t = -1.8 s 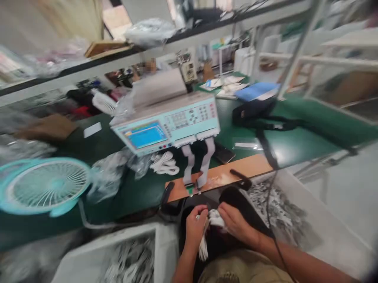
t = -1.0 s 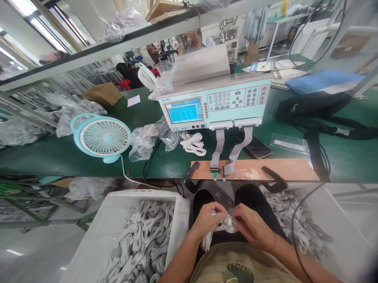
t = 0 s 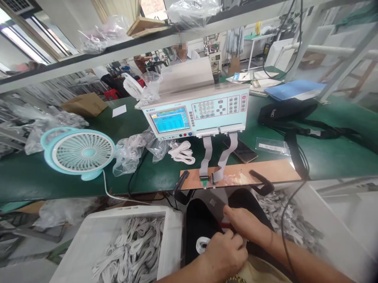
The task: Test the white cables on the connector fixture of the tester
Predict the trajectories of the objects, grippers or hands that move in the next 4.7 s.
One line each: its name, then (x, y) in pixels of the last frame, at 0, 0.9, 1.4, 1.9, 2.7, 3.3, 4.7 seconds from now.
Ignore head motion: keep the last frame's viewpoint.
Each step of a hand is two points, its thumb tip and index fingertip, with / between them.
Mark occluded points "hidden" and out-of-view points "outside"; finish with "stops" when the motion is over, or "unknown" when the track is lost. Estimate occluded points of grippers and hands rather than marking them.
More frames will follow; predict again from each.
coiled white cable: (203, 244) (217, 243) (210, 230) (201, 225) (207, 225) (205, 226) hidden
coiled white cable: (230, 237) (228, 224) (215, 204) (212, 200) (212, 199) (213, 200) (223, 228)
left hand: (244, 257)/(240, 254) (221, 208)/(219, 216) (210, 197)/(211, 201) (205, 193)/(207, 201) (205, 192)/(209, 196) (205, 191)/(209, 196) (216, 203)/(218, 204)
right hand: (230, 216)/(226, 216) (227, 213)/(227, 218) (213, 192)/(214, 196) (211, 189)/(213, 193) (211, 190)/(212, 193) (211, 190)/(210, 191) unknown

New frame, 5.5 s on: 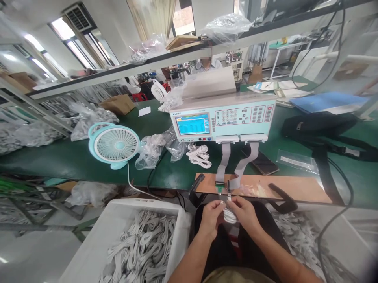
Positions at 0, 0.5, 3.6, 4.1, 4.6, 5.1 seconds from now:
coiled white cable: (230, 215) (229, 214) hidden hidden hidden (243, 261)

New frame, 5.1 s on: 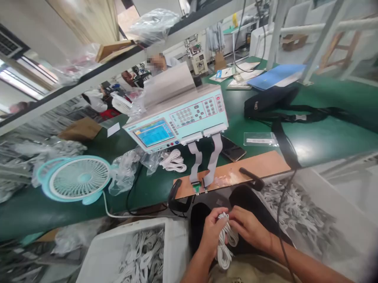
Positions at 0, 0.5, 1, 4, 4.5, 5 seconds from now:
coiled white cable: (223, 253) (199, 240) (195, 234) hidden hidden hidden
coiled white cable: (231, 234) (208, 214) (207, 210) hidden hidden (237, 224)
left hand: (228, 219)/(227, 212) (202, 206)/(203, 208) (200, 203)/(204, 206) unknown
right hand: (230, 220)/(228, 223) (207, 199)/(209, 206) (203, 198)/(206, 204) (284, 212)/(284, 209) (282, 218)/(282, 216) (288, 205)/(283, 208)

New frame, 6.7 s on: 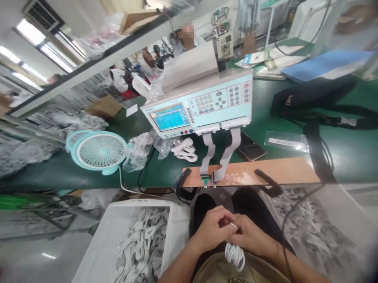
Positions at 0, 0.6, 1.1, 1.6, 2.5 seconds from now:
coiled white cable: (235, 255) (219, 239) (216, 231) (215, 226) (212, 203)
left hand: (232, 227)/(235, 224) (213, 210)/(210, 208) (216, 217)/(214, 214) unknown
right hand: (224, 235)/(232, 241) (212, 221)/(219, 215) (216, 219)/(217, 212) (213, 210)/(214, 213) (208, 190)/(212, 194)

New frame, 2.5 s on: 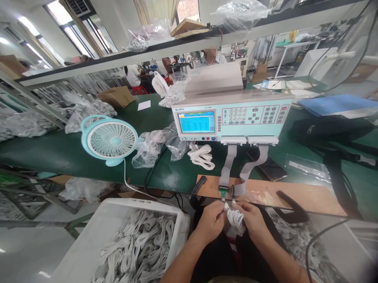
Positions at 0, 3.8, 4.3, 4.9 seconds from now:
coiled white cable: (235, 219) hidden hidden (235, 256)

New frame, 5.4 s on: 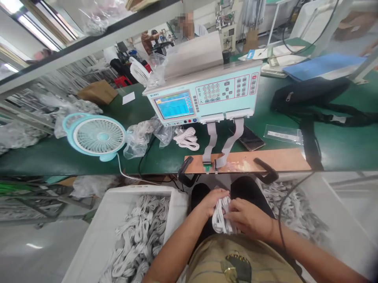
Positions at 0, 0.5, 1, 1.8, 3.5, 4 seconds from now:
coiled white cable: (219, 218) (215, 225) (201, 217) (196, 207) hidden hidden
coiled white cable: (229, 216) (224, 207) (220, 199) (215, 189) (213, 188) (219, 215)
left hand: (230, 192)/(227, 195) (232, 199)/(231, 201) (219, 197)/(220, 193) (208, 180)/(209, 189) (208, 172)/(206, 182) (216, 182)/(220, 191)

